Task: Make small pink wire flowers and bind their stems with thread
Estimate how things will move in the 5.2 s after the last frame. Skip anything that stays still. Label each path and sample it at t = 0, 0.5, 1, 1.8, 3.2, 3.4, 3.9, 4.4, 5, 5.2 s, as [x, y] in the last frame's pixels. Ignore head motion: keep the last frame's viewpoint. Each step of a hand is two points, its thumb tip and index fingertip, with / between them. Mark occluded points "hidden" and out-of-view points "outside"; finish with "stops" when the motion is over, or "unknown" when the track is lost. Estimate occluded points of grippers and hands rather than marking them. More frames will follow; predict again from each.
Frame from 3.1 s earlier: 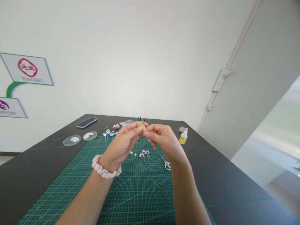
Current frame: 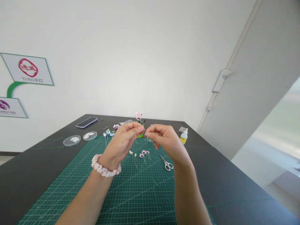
pink wire flower with thread-wrapped stem: [138, 117] [139, 117] [141, 116] [139, 116] [140, 116] [141, 116] [143, 112] [142, 111] stops
left hand: [145, 127]/[144, 132] [146, 127]/[144, 132] [145, 126]/[144, 132] [146, 126]/[146, 131] [145, 125]/[144, 134] [146, 125]/[144, 134] [147, 124]/[148, 125] [147, 123]/[146, 125] [148, 123]/[144, 127] [148, 123]/[143, 130]
right hand: [145, 133]/[146, 138] [144, 133]/[145, 137] [144, 133]/[145, 137] [145, 133]/[145, 136] [141, 132]/[144, 139] [140, 132]/[145, 139] [140, 127]/[144, 135] stops

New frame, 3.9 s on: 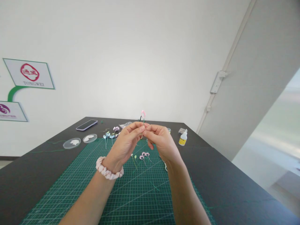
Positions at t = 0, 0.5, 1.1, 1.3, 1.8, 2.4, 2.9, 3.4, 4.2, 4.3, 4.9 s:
pink wire flower with thread-wrapped stem: [143, 116] [142, 115] [141, 115] [140, 116] [141, 117] [140, 126] [142, 141] [136, 152] [135, 155] stops
left hand: [147, 127]/[147, 128] [147, 126]/[146, 128] [148, 126]/[144, 130] [147, 125]/[143, 133] [147, 126]/[145, 131] [144, 135]/[141, 139] [140, 153]/[140, 153] [139, 162]/[136, 163] [138, 165]/[136, 167] stops
right hand: [140, 130]/[144, 137] [140, 131]/[144, 137] [140, 131]/[144, 138] [141, 131]/[143, 137] [141, 133]/[143, 139] [139, 140]/[140, 146] [140, 154]/[141, 158] [136, 165]/[138, 170] [134, 168]/[136, 173] stops

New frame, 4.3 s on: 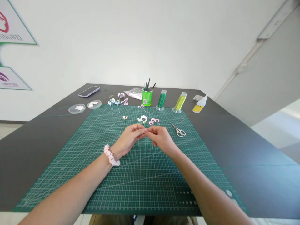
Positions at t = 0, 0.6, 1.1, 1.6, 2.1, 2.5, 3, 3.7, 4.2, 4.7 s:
left hand: [149, 130]/[146, 132] [147, 130]/[144, 133] [148, 130]/[145, 133] [148, 130]/[145, 134] [148, 129]/[144, 134] stops

